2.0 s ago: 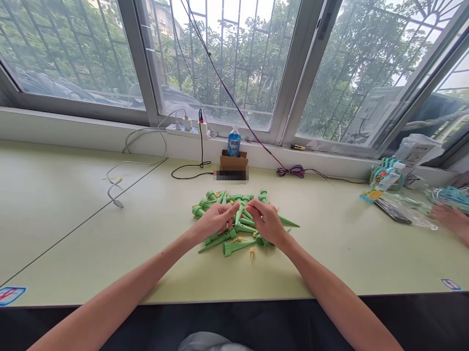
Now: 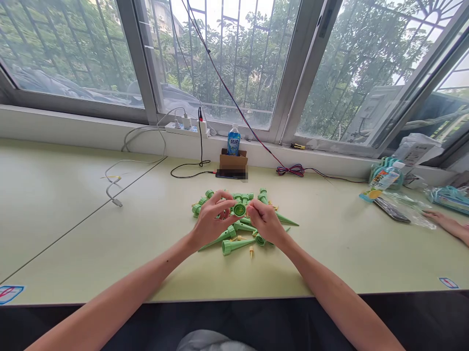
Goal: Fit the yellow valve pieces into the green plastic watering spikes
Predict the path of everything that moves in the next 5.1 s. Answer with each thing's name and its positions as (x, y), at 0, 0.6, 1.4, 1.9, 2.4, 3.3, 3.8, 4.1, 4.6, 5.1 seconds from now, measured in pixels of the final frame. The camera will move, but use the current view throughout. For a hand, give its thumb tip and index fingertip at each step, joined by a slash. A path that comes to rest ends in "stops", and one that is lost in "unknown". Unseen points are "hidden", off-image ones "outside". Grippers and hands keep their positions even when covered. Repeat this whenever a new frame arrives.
left hand: (241, 213)/(240, 210) (239, 205)/(235, 217) (244, 215)/(234, 221) (242, 219)/(240, 216) (241, 211)/(238, 203) (241, 208)/(230, 220) (244, 212)/(235, 215) (245, 213)/(235, 214) (245, 212)/(235, 211) (242, 207)/(240, 202)

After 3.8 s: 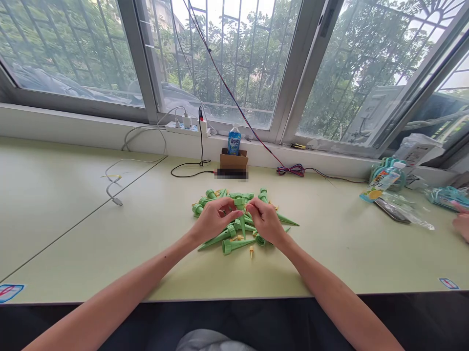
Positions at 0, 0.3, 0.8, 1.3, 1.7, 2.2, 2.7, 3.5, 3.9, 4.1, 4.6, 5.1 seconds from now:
green plastic watering spike: (240, 212) (240, 211) (239, 207) (238, 218) (237, 220) (237, 222) (233, 223) (235, 219) (235, 219) (235, 218) (237, 208) (237, 208)
left hand: (244, 211)/(235, 215) (245, 212)/(235, 213) (245, 212)/(235, 211) (242, 207)/(241, 201) (244, 208)/(244, 206) (244, 213)/(245, 203) (244, 214)/(246, 211) (242, 204)/(244, 219) (243, 206)/(245, 219) (247, 217)/(246, 218) (245, 215)/(245, 199) (242, 214)/(244, 198)
right hand: (248, 205)/(252, 215) (247, 205)/(252, 215) (247, 206)/(252, 216) (244, 207)/(247, 218) (245, 206)/(251, 220) (243, 208)/(255, 221) (242, 210)/(255, 223) (244, 208)/(253, 222) (243, 208)/(253, 222) (243, 208)/(256, 222) (242, 208)/(246, 200) (241, 208)/(242, 201)

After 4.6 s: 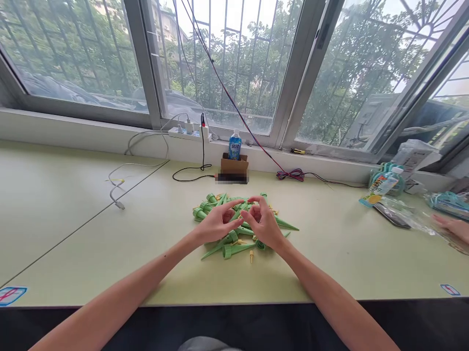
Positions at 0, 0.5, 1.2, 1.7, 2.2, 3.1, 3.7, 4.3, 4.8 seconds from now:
green plastic watering spike: (238, 213) (238, 212) (237, 211) (237, 211) (235, 210) (231, 216) (228, 218) stops
left hand: (246, 219)/(246, 203) (243, 218)/(245, 202) (240, 217)/(244, 204) (240, 217)/(244, 204) (239, 218)/(241, 201) (238, 214)/(235, 204) (234, 210)/(234, 207) (224, 202)/(222, 208) (226, 202)/(222, 210)
right hand: (243, 212)/(247, 205) (242, 212)/(243, 205) (242, 212)/(243, 206) (241, 212)/(243, 206) (243, 211)/(244, 205) (250, 208)/(250, 211) (249, 208)/(250, 214) (258, 204)/(257, 208) (256, 211)/(252, 210)

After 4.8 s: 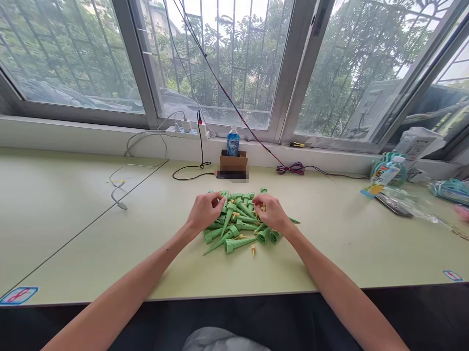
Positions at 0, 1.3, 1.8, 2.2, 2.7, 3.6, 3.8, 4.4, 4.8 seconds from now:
left hand: (226, 199)/(222, 206) (226, 200)/(223, 207) (235, 211)/(234, 213) (242, 220)/(240, 218) (239, 213)/(239, 218) (237, 211)/(238, 215) (235, 208)/(236, 212) (233, 207)/(233, 203) (233, 209)/(232, 207)
right hand: (256, 206)/(252, 206) (240, 236)/(246, 240) (246, 206)/(247, 209) (243, 211)/(243, 212) (241, 212)/(241, 214) (242, 211)/(242, 213) (243, 210)/(243, 211) stops

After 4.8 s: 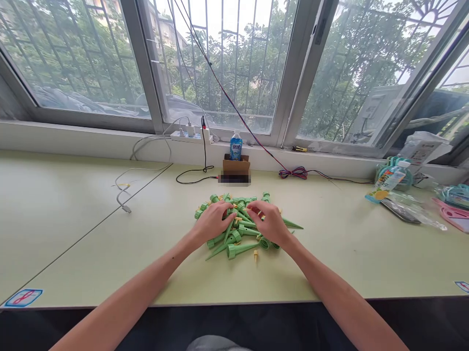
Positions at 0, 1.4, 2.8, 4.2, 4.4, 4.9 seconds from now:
left hand: (236, 212)/(235, 211) (234, 203)/(233, 202) (238, 207)/(237, 207) stops
right hand: (249, 211)/(246, 212) (250, 208)/(247, 209) (245, 213)/(243, 213) (245, 214)/(243, 215) (246, 212)/(246, 221) (248, 211)/(251, 225)

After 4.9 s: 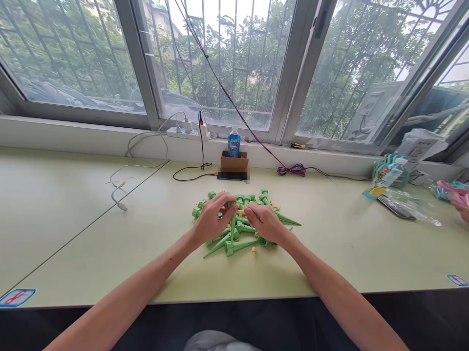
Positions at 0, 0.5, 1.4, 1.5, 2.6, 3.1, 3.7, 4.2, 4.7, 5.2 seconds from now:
right hand: (246, 208)/(249, 223) (243, 213)/(245, 221) (244, 210)/(245, 217) (244, 210)/(246, 217) (241, 214)/(252, 222) (241, 214)/(243, 217) (243, 212)/(250, 220) (245, 211)/(248, 223) (243, 212)/(242, 214) (244, 210)/(252, 220)

